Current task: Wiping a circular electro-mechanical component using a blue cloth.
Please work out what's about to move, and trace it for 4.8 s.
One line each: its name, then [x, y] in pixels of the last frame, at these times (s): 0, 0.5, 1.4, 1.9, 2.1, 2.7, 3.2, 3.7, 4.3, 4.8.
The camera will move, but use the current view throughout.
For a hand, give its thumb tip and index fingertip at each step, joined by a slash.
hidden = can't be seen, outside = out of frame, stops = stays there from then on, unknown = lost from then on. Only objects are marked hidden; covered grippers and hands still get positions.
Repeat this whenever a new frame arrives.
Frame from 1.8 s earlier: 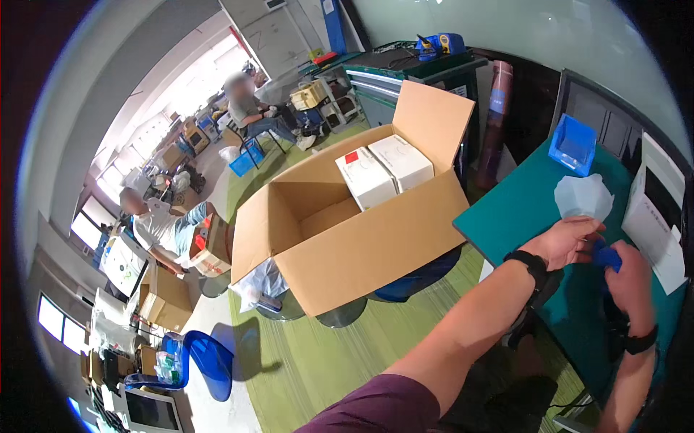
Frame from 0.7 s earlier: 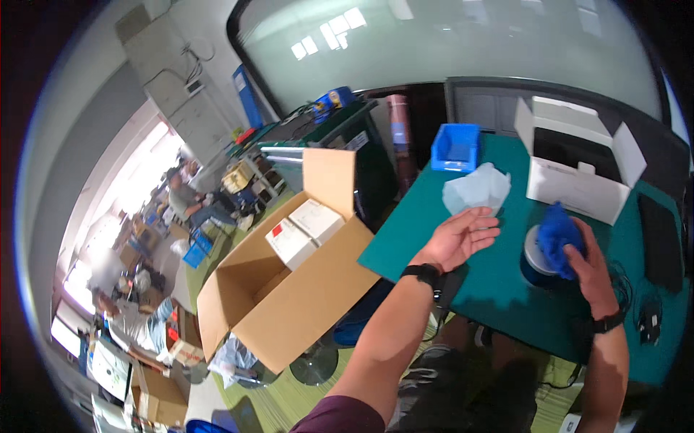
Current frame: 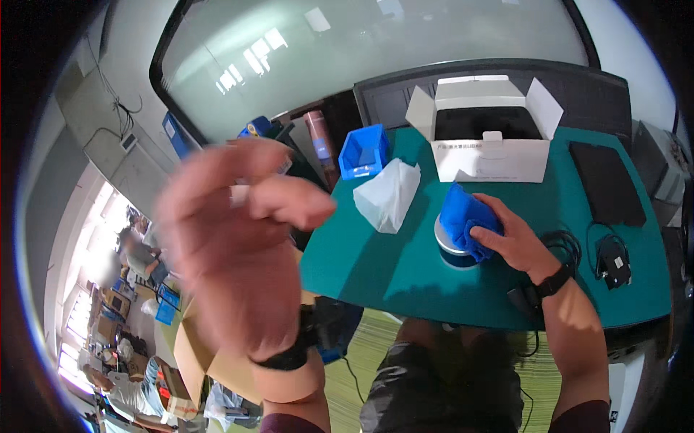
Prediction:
blue cloth: [466, 221] hidden hidden [477, 213] [470, 211] [460, 222] [447, 219] [436, 215] [442, 221] [430, 226]
right hand: [474, 234]/[476, 199] [472, 236]/[473, 199] [481, 233]/[479, 202] [490, 219]/[487, 191] [485, 215]/[477, 190] [466, 253]/[456, 196] [455, 247]/[448, 200] [440, 233]/[444, 204] [450, 232]/[445, 208] [438, 253]/[441, 201]

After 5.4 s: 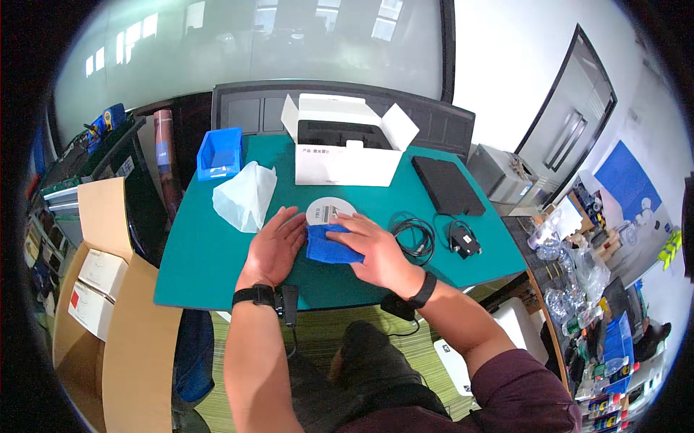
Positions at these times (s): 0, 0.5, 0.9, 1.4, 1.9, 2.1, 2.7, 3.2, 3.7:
blue cloth: [331, 245] [353, 180] [308, 212] [307, 199] [319, 196] [330, 193] [345, 205] [324, 212] [306, 226]
left hand: [280, 209]/[298, 210] [281, 209]/[299, 210] [281, 210]/[301, 210] [280, 210]/[301, 210] [291, 210]/[310, 208] [290, 208]/[307, 207] [298, 207]/[312, 206] [295, 206]/[314, 203] [290, 199]/[310, 203]
right hand: [353, 258]/[332, 234] [347, 208]/[351, 184] [308, 233]/[310, 199] [308, 203]/[310, 196] [328, 184]/[319, 189] [337, 190]/[330, 188] [357, 197]/[350, 188] [314, 215]/[320, 198] [312, 236]/[312, 222]

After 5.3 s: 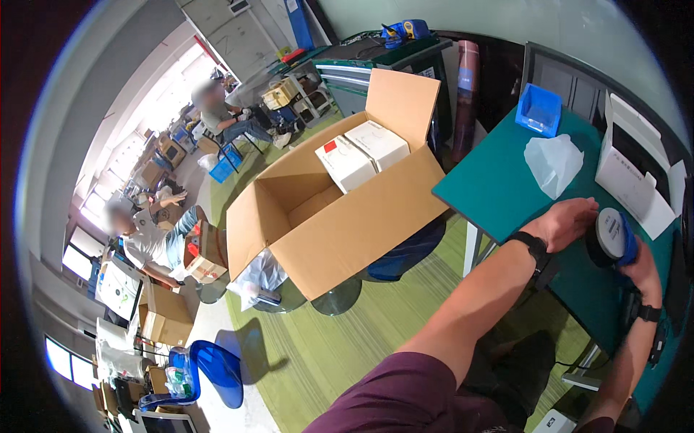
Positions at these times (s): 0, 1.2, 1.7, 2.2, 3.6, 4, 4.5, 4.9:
blue cloth: [628, 247] [626, 242] [643, 232] [603, 235] [615, 217] [606, 205] [601, 203] [601, 208]
right hand: [619, 264]/[623, 238] [622, 265]/[626, 248] [635, 247]/[642, 228] [603, 222]/[606, 194] [623, 194]/[625, 201] [608, 212]/[618, 199] [597, 218]/[604, 191] [596, 227]/[604, 197]

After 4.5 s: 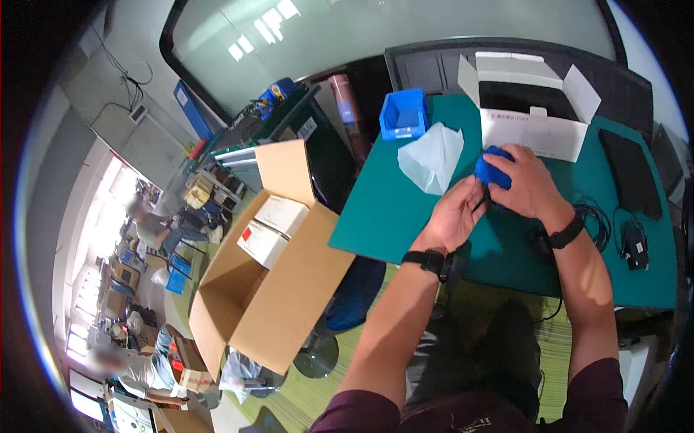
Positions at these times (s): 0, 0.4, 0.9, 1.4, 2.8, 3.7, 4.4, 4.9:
blue cloth: [493, 169] [496, 174] [492, 181] [489, 200] [500, 176] [486, 193] [487, 181] [503, 194]
left hand: [469, 177]/[484, 177] [471, 180]/[484, 181] [465, 180]/[479, 184] [450, 177]/[463, 180] [460, 177]/[473, 181] [466, 177]/[477, 177] [464, 175]/[473, 171] [451, 170]/[472, 168]
right hand: [496, 185]/[492, 156] [499, 194]/[495, 161] [496, 194]/[494, 175] [483, 211]/[490, 194] [498, 182]/[503, 153] [485, 204]/[480, 166] [488, 201]/[484, 174] [486, 185]/[494, 172]

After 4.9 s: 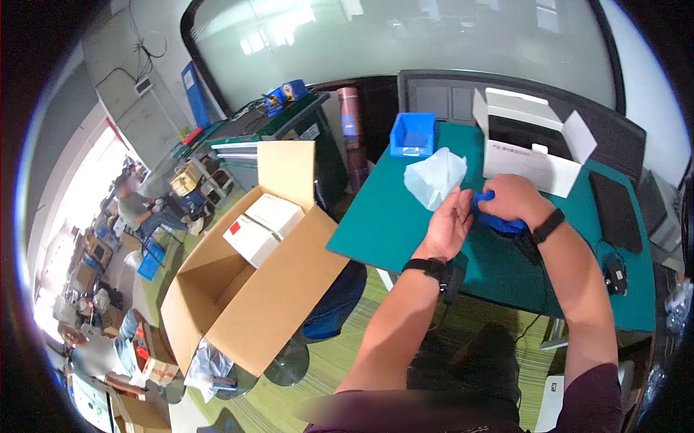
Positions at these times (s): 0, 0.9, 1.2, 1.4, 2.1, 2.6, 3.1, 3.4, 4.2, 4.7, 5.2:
blue cloth: [493, 216] [504, 209] [489, 200] [484, 204] [485, 192] [481, 199] [488, 198] [486, 203] [495, 205] [499, 200] [510, 195]
left hand: [448, 189]/[466, 191] [456, 193]/[466, 190] [458, 195]/[467, 190] [456, 195]/[465, 189] [452, 194]/[459, 190] [451, 197]/[457, 192] [466, 198]/[473, 192] stops
right hand: [479, 207]/[486, 196] [501, 215]/[512, 182] [487, 223]/[483, 188] [485, 215]/[482, 193] [478, 209]/[486, 185] [483, 217]/[490, 185] [486, 208]/[483, 194] [490, 210]/[483, 194] [497, 215]/[487, 177] [480, 186]/[490, 187] [496, 178]/[509, 186]

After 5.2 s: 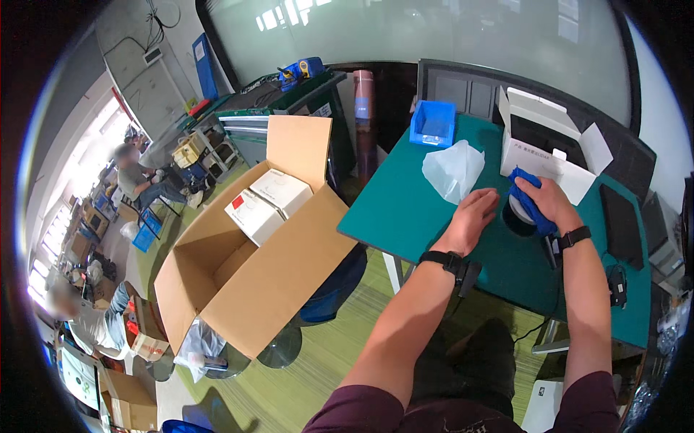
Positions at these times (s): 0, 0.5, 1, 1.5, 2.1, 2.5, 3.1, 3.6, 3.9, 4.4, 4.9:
blue cloth: [529, 198] [546, 223] [540, 235] [517, 227] [515, 214] [518, 210] [521, 197] [531, 200] [529, 207] [512, 217] [519, 206]
right hand: [519, 180]/[528, 189] [541, 197]/[552, 210] [533, 231]/[540, 219] [523, 225]/[522, 195] [519, 204]/[510, 173] [516, 196]/[513, 177] [518, 175]/[516, 160] [528, 183]/[529, 179] [532, 197]/[530, 177] [518, 213]/[508, 189] [513, 199]/[513, 180]

